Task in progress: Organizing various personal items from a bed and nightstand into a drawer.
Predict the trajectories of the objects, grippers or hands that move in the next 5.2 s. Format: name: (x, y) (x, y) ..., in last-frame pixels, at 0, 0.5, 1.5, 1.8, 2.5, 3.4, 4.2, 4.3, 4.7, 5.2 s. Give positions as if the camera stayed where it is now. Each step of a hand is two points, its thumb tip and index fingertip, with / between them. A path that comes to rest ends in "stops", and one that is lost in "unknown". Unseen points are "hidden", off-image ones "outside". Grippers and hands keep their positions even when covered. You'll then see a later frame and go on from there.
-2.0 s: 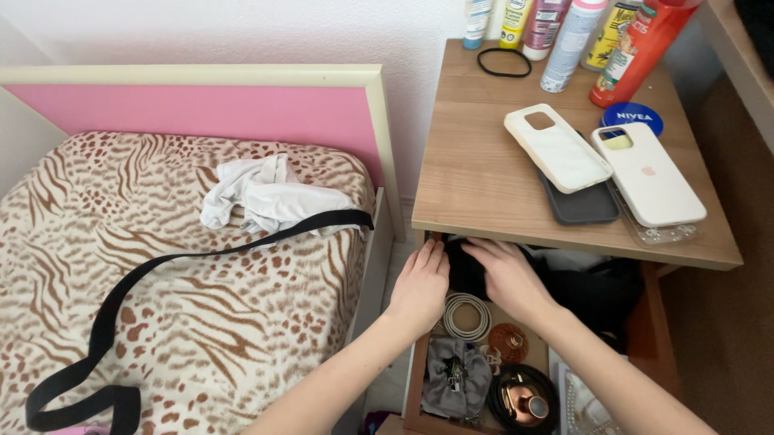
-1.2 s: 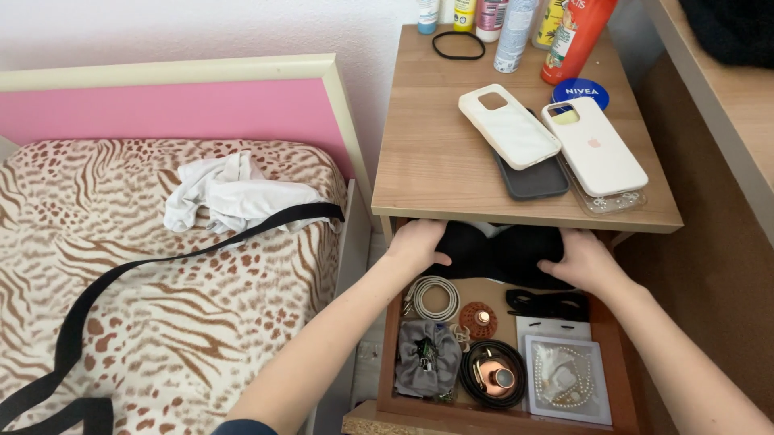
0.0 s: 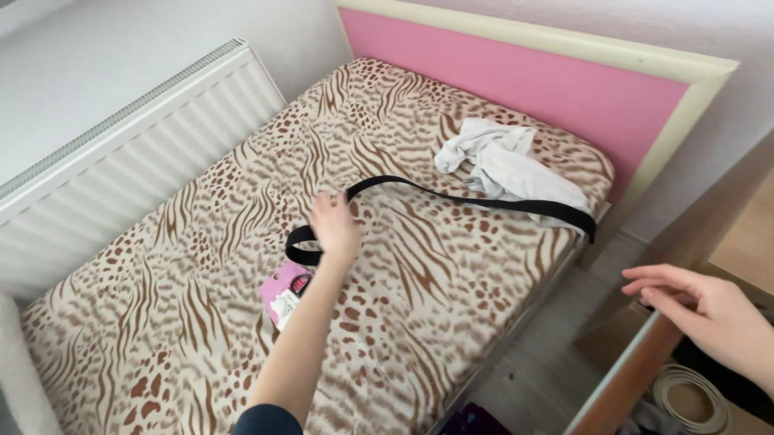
black fabric belt: (363, 185) (375, 194) (441, 158) (437, 193) (521, 284) (504, 326) (567, 304) (566, 305) (535, 307) (549, 324)
left hand: (344, 227)/(341, 194) (356, 212)/(351, 217) (360, 121)/(358, 123) (358, 163)/(352, 164) (752, 282)/(749, 301) (687, 374)/(747, 369) (770, 357)/(734, 362) (769, 341)/(722, 347) outside outside
right hand: (647, 291)/(624, 278) (611, 269)/(592, 253) (668, 325)/(688, 350) outside outside outside outside/(716, 411) (766, 403)/(719, 406) outside outside

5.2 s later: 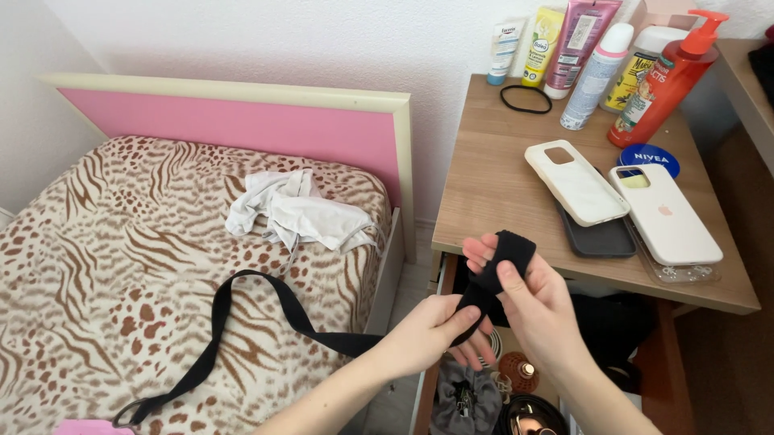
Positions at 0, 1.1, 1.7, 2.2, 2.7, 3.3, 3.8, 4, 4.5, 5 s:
black fabric belt: (360, 344) (439, 316) (471, 256) (526, 258) (521, 272) (521, 263) (524, 269) (531, 266) (481, 299) (463, 325)
left hand: (479, 306)/(486, 332) (429, 304)/(423, 326) (398, 293)/(403, 306) (344, 365)/(374, 366) (408, 304)/(431, 282) (505, 239)/(526, 231) (504, 303)/(523, 298) (514, 331)/(533, 335) (482, 344)/(477, 312) (429, 310)/(424, 329)
right hand: (505, 265)/(485, 239) (468, 345)/(460, 369) (631, 226)/(606, 256) outside (606, 234)/(570, 248) (550, 278)/(513, 300) (548, 265)/(513, 236) (543, 258)/(524, 223) (499, 346)/(499, 327) (461, 356)/(495, 361)

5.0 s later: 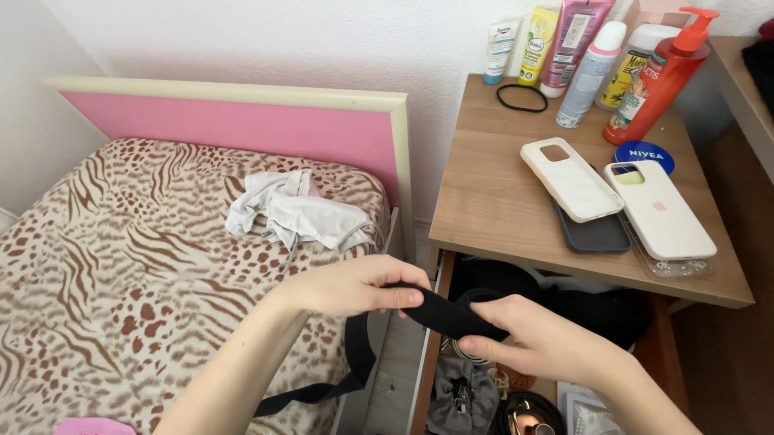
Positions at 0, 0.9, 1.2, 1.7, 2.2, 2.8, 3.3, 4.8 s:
black fabric belt: (457, 314) (612, 235) (691, 221) (656, 222) (470, 283) (488, 242) (445, 275) (467, 251)
left hand: (424, 299)/(419, 318) (411, 327)/(423, 336) (436, 332)/(460, 341) (382, 335)/(400, 340) (421, 318)/(451, 252) (462, 298)/(477, 307) (425, 326)/(430, 301) (440, 298)/(467, 294)
right hand: (456, 344)/(489, 349) (708, 232)/(659, 282) outside outside/(704, 272) (492, 274)/(453, 308) (492, 244)/(466, 220) (467, 315)/(454, 301) (489, 227)/(459, 221)

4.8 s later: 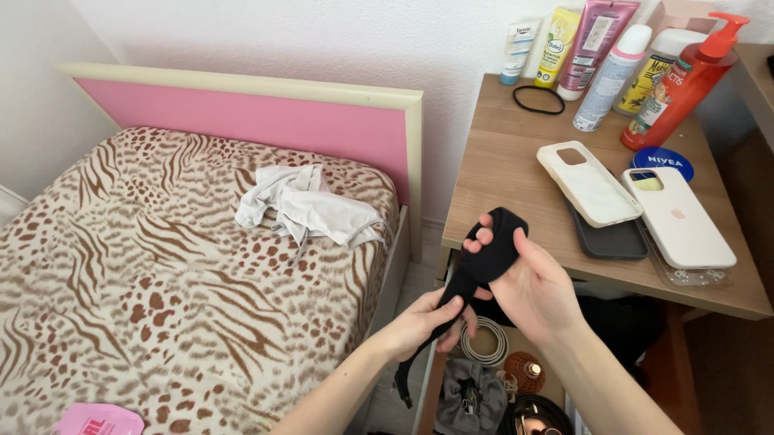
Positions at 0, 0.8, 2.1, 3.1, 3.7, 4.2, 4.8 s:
black fabric belt: (491, 251) (479, 286) (565, 294) (535, 287) (538, 293) (541, 294) (556, 303)
left hand: (462, 298)/(488, 294) (377, 339)/(404, 309) (528, 285)/(546, 268) (526, 289)/(510, 260) (521, 287)/(523, 284) (549, 312)/(528, 281) (551, 318)/(517, 294)
right hand: (516, 228)/(485, 221) (461, 331)/(493, 313) (594, 249)/(585, 307) (551, 278)/(538, 274) (552, 266)/(533, 275) (564, 264)/(547, 282) (573, 305)/(558, 302)

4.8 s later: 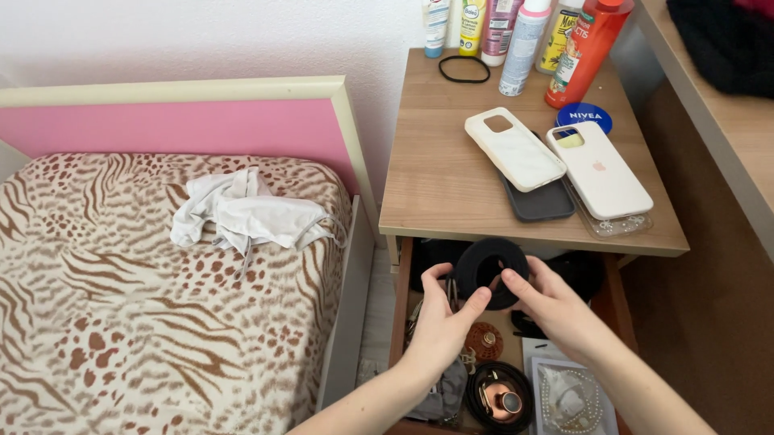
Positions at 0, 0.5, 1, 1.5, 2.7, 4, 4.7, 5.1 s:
black fabric belt: (491, 272) (457, 277) (454, 287) (492, 322) (495, 333) stops
left hand: (483, 288)/(454, 269) (446, 288)/(425, 264) (443, 296)/(426, 274) (484, 324)/(471, 300) (487, 362)/(481, 311) (457, 328)/(479, 319) (490, 339)/(476, 319) (480, 345)/(473, 321)
right hand: (507, 271)/(495, 270) (498, 339)/(488, 320) (496, 330)/(493, 322) (503, 314)/(501, 308) (504, 348)/(497, 318) (489, 366)/(480, 323) (505, 333)/(511, 326) (502, 336)/(512, 330)

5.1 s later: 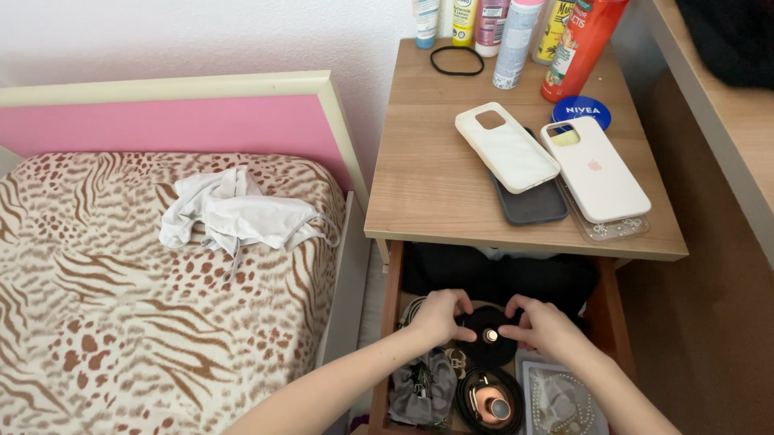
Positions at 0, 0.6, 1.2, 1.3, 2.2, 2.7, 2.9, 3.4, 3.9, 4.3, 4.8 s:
black fabric belt: (489, 335) (489, 339) (485, 368) stops
pink hair treatment packet: hidden hidden outside outside outside outside (144, 378) (375, 325) (490, 321) (538, 292) outside
white jewelry card: hidden hidden outside outside outside outside (125, 403) (352, 361) (446, 369) (430, 355) (498, 339)
left hand: (476, 341)/(469, 316) (478, 346)/(468, 320) (426, 294)/(424, 282) (378, 282)/(379, 273) outside outside (127, 356)/(132, 354) (358, 289)/(371, 295) (427, 315)/(430, 323) (421, 321)/(427, 310) (472, 297)/(465, 267)
right hand: (498, 332)/(508, 325) (505, 337)/(509, 327) (480, 292)/(473, 286) (452, 278)/(440, 270) (304, 309)/(295, 301) (318, 309)/(309, 304) (316, 323)/(308, 316) (409, 302)/(404, 306) (509, 300)/(498, 302) (566, 280)/(551, 262) (499, 316)/(485, 332)

